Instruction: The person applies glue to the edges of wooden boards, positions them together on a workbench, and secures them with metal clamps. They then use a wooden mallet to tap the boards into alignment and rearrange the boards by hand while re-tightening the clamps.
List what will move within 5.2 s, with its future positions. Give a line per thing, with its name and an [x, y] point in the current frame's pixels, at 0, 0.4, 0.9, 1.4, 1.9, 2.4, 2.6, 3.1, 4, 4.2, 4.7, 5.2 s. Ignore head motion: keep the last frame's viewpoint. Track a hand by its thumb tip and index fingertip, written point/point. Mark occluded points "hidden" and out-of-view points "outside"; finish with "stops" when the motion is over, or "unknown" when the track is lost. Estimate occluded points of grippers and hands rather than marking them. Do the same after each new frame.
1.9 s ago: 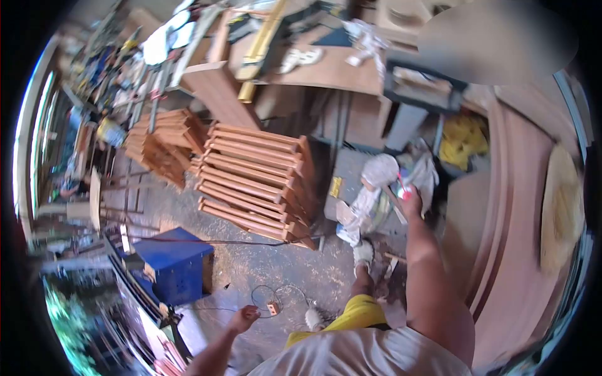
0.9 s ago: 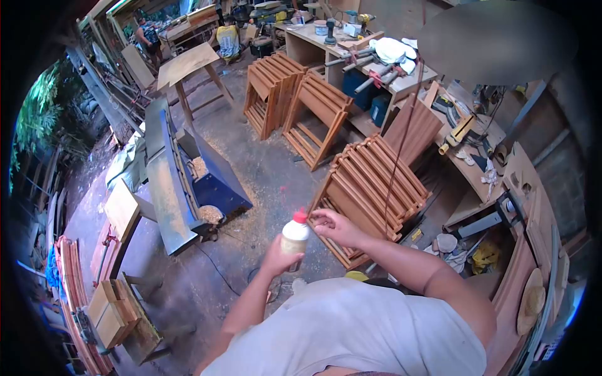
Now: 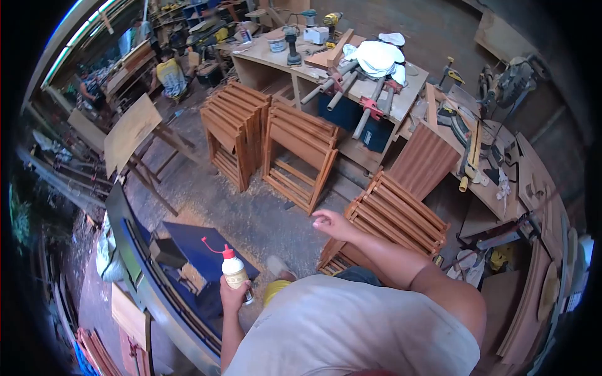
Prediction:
white glue bottle with red cap: [236, 275] [215, 219] [207, 190] [227, 182] [243, 143] [238, 158] [241, 146] [248, 142] [356, 118] [359, 121] [344, 104] [187, 159]
pipe clamp with dark red jaws: [389, 94] [389, 94] [389, 94] [389, 94] [398, 79] [402, 74] [401, 77] [411, 86] [407, 92] [407, 90] [404, 68] [312, 16]
left hand: [248, 282]/[234, 275] [220, 226]/[216, 222] [213, 195]/[207, 196] [235, 186]/[230, 192] [247, 152]/[245, 153] [241, 165]/[240, 166] [245, 154]/[244, 154] [251, 150]/[251, 150] [352, 115]/[357, 125] [357, 120]/[361, 129] [343, 106]/[348, 108] [192, 165]/[196, 153]
right hand: [314, 227]/[313, 217] [316, 170]/[317, 168] [377, 102]/[380, 99] [392, 97]/[390, 85] [392, 84]/[391, 86] [399, 77]/[399, 79] [400, 83]/[400, 84] [405, 95]/[407, 92] [398, 96]/[398, 98] [397, 97]/[397, 98] [388, 95]/[389, 94] [294, 78]/[294, 79]

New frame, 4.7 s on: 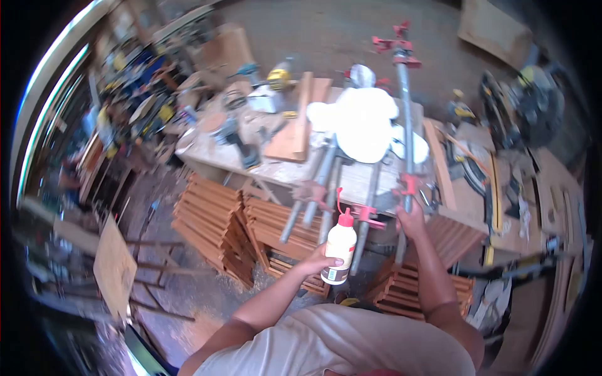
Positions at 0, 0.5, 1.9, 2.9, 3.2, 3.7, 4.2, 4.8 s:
white glue bottle with red cap: [340, 250] [187, 365] outside stops
pipe clamp with dark red jaws: [408, 141] [321, 78] outside hidden hidden outside outside outside
left hand: [340, 261]/[346, 246] [198, 374]/[192, 352] outside unknown
right hand: [397, 208]/[398, 203] [259, 286]/[259, 282] outside unknown

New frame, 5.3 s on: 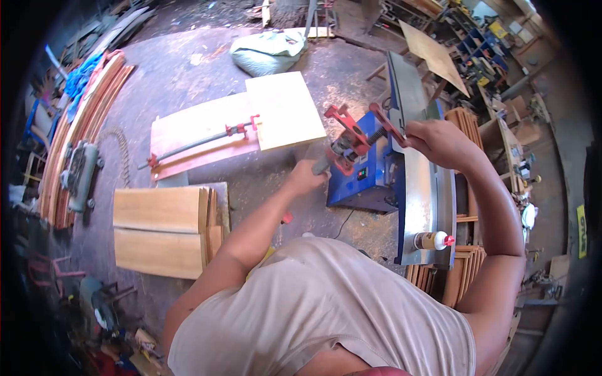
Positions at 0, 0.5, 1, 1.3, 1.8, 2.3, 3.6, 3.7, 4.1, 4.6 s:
pipe clamp with dark red jaws: [322, 165] [314, 131] [344, 99] [335, 94] [302, 81] [284, 76] [312, 57] [317, 52] [298, 66] [329, 52]
left hand: [327, 177]/[321, 175] [321, 149]/[317, 147] [337, 118]/[330, 118] [333, 108]/[325, 109] [306, 98]/[302, 101] [291, 89]/[287, 91] [312, 73]/[306, 77] [316, 73]/[310, 76] [307, 70]/[301, 74] [325, 75]/[318, 78]
right hand: [406, 140]/[412, 136] [389, 108]/[393, 106] [396, 73]/[395, 68] [398, 78]/[400, 77] [352, 42]/[353, 38] [353, 48]/[356, 50] [332, 20]/[335, 20] [335, 15]/[339, 15] [354, 1]/[347, 2] [353, 18]/[356, 15]

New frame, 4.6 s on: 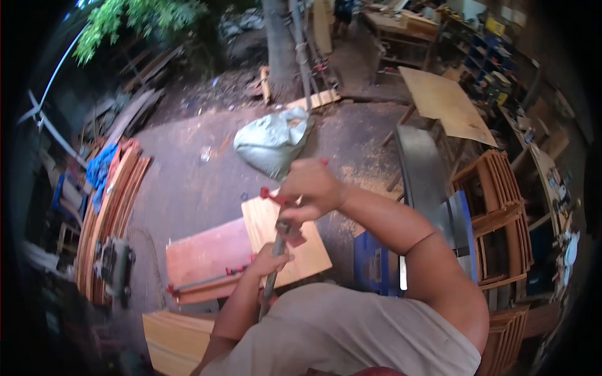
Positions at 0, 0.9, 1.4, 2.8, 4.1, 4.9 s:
pipe clamp with dark red jaws: [277, 252] [279, 242] [269, 247] [260, 252] [199, 236] [195, 230]
left hand: [293, 253]/[285, 258] [292, 253]/[286, 258] [283, 258]/[278, 261] [274, 263]/[268, 269] [210, 236]/[206, 239] [207, 226]/[208, 226]
right hand: [285, 210]/[290, 198] [304, 175]/[297, 162] [297, 152]/[286, 158] [256, 168]/[255, 169] [183, 148]/[175, 148] [233, 195]/[234, 201]

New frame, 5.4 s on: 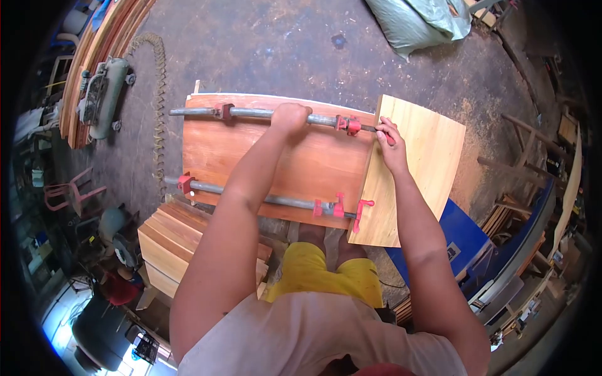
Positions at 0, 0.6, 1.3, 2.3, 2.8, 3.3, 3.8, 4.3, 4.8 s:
pipe clamp with bright red jaws: [273, 199] [270, 198] [261, 201] [252, 199] [256, 197] [258, 196] [255, 193] stops
left hand: [304, 122]/[304, 118] [308, 214]/[304, 198] [291, 207]/[287, 203] [290, 218]/[288, 215] [286, 220]/[289, 214] [285, 215]/[280, 207] stops
right hand: [377, 132]/[377, 127] [358, 203]/[361, 209] [346, 219]/[348, 216] [347, 236]/[345, 233] [337, 243]/[339, 243] [341, 241]/[343, 237] [340, 234]/[342, 230] stops

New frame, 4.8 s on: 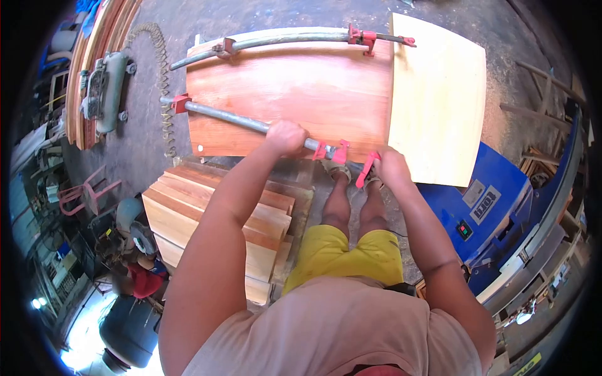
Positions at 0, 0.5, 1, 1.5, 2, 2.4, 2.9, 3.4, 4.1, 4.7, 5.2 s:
right hand: [371, 164]/[375, 164] [358, 182]/[364, 181] [371, 157]/[373, 159] [361, 182]/[365, 183] [377, 167]/[380, 166] [365, 175]/[364, 174] [370, 192]/[369, 187] [378, 161]/[378, 158] [360, 182]/[366, 182] [370, 175]/[372, 173] [378, 178]/[382, 172]

